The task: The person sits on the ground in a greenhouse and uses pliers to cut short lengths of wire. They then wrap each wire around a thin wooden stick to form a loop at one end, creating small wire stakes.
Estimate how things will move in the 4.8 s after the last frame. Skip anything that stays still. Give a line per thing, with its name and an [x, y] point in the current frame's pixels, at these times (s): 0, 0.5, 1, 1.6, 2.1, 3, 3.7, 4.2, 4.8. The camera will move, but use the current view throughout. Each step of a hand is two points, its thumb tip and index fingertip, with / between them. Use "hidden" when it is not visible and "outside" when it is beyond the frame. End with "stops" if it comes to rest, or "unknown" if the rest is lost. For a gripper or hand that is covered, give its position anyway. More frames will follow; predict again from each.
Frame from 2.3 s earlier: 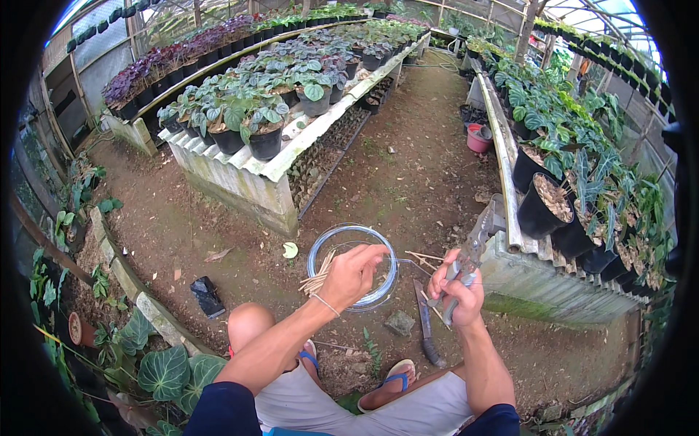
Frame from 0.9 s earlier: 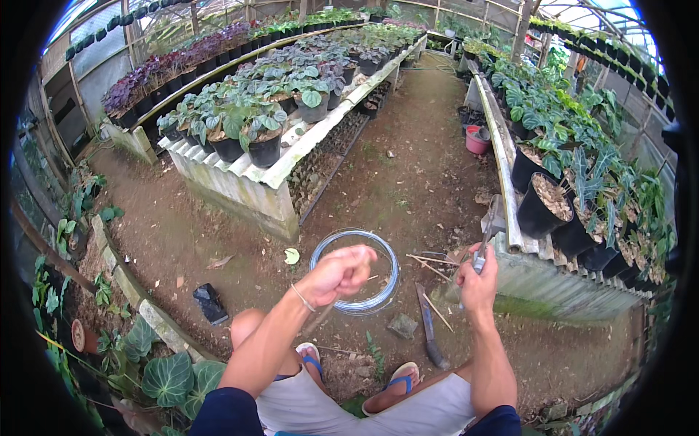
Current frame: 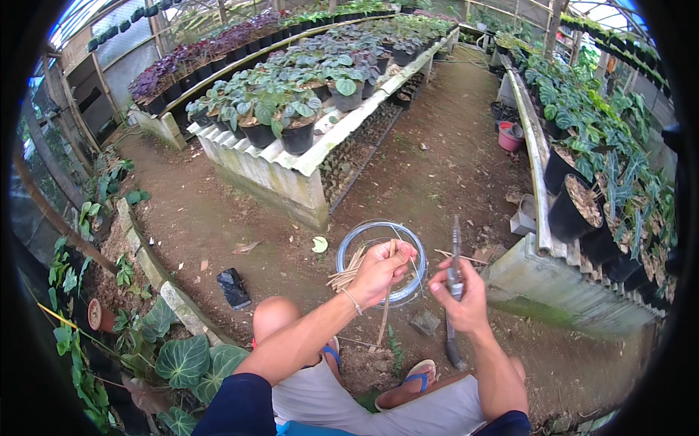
short length of wire: [413, 265] [413, 267] [439, 263] [425, 285] stops
thin wooden stick: [387, 296] [390, 293] [390, 275] [387, 281] [395, 263] [399, 258] stops
left hand: [407, 244]/[412, 253] [411, 248]/[417, 255] [405, 243]/[410, 225] [411, 249]/[420, 247] [410, 248]/[414, 241] stops
right hand: [433, 284]/[442, 267] [415, 296]/[425, 276] [435, 299]/[444, 275] [427, 313]/[433, 288] [428, 308]/[435, 285] [429, 304]/[437, 284] stops

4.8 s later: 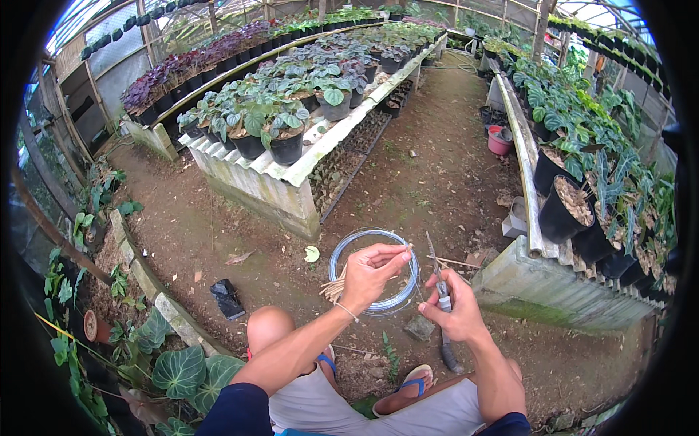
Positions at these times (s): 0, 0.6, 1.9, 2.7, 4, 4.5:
metal pliers with grey handles: [440, 283] [440, 283] [454, 280] [449, 273] stops
short length of wire: [418, 288] [416, 287] [407, 345] [386, 343] [436, 332] [412, 339]
thin wooden stick: [391, 265] [395, 259] [412, 299] [394, 308] [397, 299] [402, 294]
left hand: [405, 256]/[406, 247] [404, 256]/[404, 246] [421, 290]/[427, 286] [413, 280]/[421, 278] stops
right hand: [421, 306]/[429, 287] [422, 305]/[428, 286] [439, 286]/[445, 269] stops

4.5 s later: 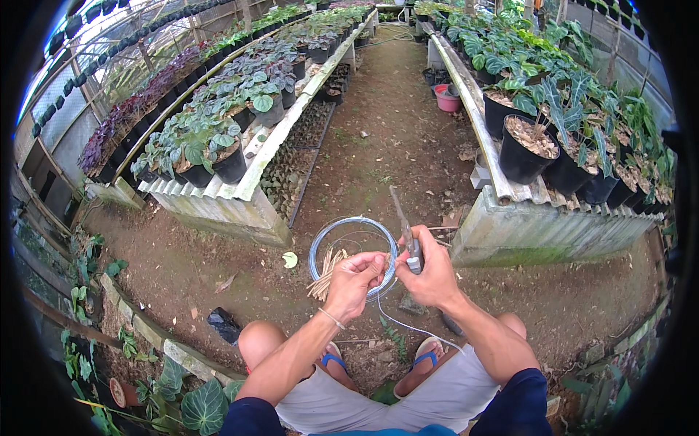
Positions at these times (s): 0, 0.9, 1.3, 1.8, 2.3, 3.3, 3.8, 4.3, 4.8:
metal pliers with grey handles: [411, 242] [398, 249] [398, 257] [401, 257] [402, 271] [408, 266] [413, 255] [415, 244] [421, 238]
short length of wire: [393, 320] [411, 313] [379, 315] [380, 319] [394, 316] [389, 322] [395, 324] [399, 321] [406, 311]
thin wooden stick: [371, 278] [365, 280] [362, 281] [356, 295] [366, 281] hidden hidden hidden hidden
left hand: [380, 258]/[386, 255] [384, 264]/[386, 262] [372, 257]/[379, 257] [373, 259]/[381, 258] [376, 261]/[385, 259] [382, 268]/[389, 266] [386, 271]/[389, 268] [391, 270]/[395, 267] [393, 269]/[395, 265]
right hand: [398, 263]/[404, 244] [393, 272]/[398, 249] [387, 275]/[388, 251] [384, 276]/[388, 251] [394, 280]/[392, 257] [387, 279]/[394, 252] [385, 272]/[395, 248] [388, 268]/[399, 243] [392, 263]/[405, 239]

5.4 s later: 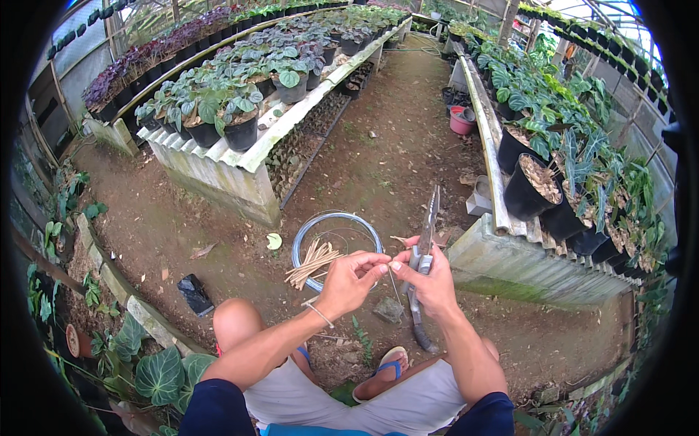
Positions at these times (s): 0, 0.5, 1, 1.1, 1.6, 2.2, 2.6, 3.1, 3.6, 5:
metal pliers with grey handles: [425, 245] [415, 254] [411, 260] [411, 260] [415, 260] [414, 266] [434, 255] [505, 238] [375, 294] [355, 344]
short length of wire: [396, 292] [387, 266] [387, 266] [388, 266] [388, 267] [386, 277] [386, 262] [407, 222] [382, 210] [337, 200]
thin wooden stick: hidden [364, 260] [362, 263] [362, 264] [361, 267] [357, 275] [351, 281] [342, 251] [331, 238] [298, 236]
left hand: [386, 268]/[388, 260] [375, 256]/[379, 250] [377, 254]/[379, 251] [377, 254]/[380, 251] [374, 253]/[379, 253] [371, 258]/[378, 264] [360, 246]/[366, 249] [342, 235]/[347, 234] [328, 223]/[331, 222] [279, 199]/[292, 199]
right hand: [393, 266]/[406, 243] [388, 276]/[399, 254] [394, 274]/[402, 256] [396, 275]/[404, 256] [397, 274]/[406, 256] [398, 282]/[403, 262] [408, 268]/[423, 243] [469, 234]/[483, 229] [381, 308]/[389, 290] [422, 304]/[428, 294]

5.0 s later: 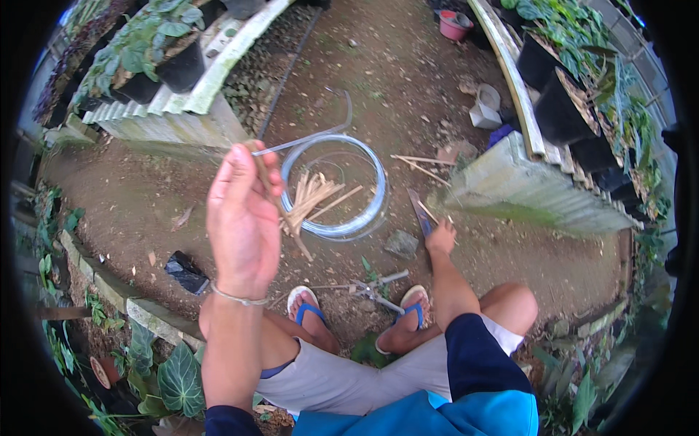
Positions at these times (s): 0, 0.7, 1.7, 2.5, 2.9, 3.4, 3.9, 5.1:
short length of wire: [333, 130] [361, 111] [369, 247] [412, 266] [442, 270] [418, 293] [432, 262] [421, 168]
thin wooden stick: [278, 202] [310, 183] [433, 164] [402, 184] [400, 186] [400, 195] [385, 243] [361, 236]
thin wooden stick: [434, 218] [437, 164] [498, 168] [464, 191] [463, 191] [460, 197] [439, 205] [457, 177]
left hand: [235, 150]/[257, 143] [302, 171]/[314, 169] [381, 204]/[333, 151] [372, 241]/[408, 236] [396, 257]/[427, 239] [388, 265]/[363, 149] [362, 211]/[382, 160] [289, 205]/[282, 203]
right hand: [435, 232]/[441, 220] [430, 183]/[433, 184] [423, 186]/[416, 170] [405, 203]/[404, 191] [400, 201]/[396, 189] [396, 213]/[390, 202] [382, 237]/[376, 226] [436, 183]/[428, 171]

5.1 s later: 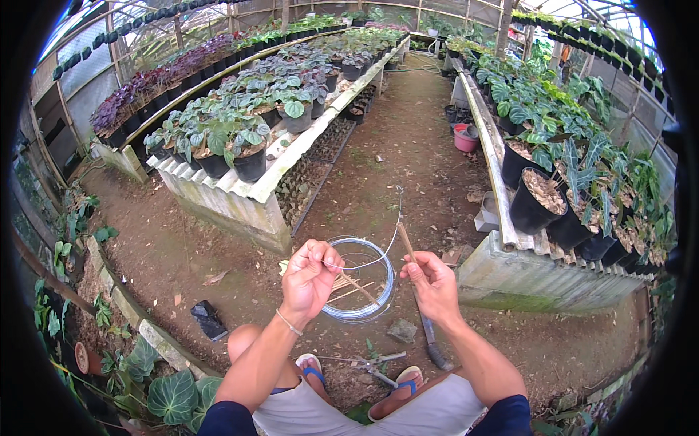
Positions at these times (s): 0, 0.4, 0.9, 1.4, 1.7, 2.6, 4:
short length of wire: [389, 250] [389, 250] [393, 248] [401, 260] [408, 267] [413, 302] [389, 337]
thin wooden stick: [353, 283] [350, 282] [349, 290] [333, 305] [332, 312] [365, 291] [352, 281]
thin wooden stick: [412, 256] [412, 255] [412, 256] [424, 260] [425, 267] [440, 274] [395, 314]
left hand: [318, 260]/[314, 261] [313, 259]/[311, 260] [323, 255]/[321, 261] [337, 261]/[337, 268] [345, 270]/[346, 275] [358, 273]/[364, 283] [358, 267]/[361, 262]
right hand: [408, 265]/[406, 259] [409, 264]/[407, 259] [410, 269]/[404, 255] [424, 265]/[423, 246] [425, 273]/[426, 242] [424, 274]/[428, 261] [403, 282]/[379, 266]

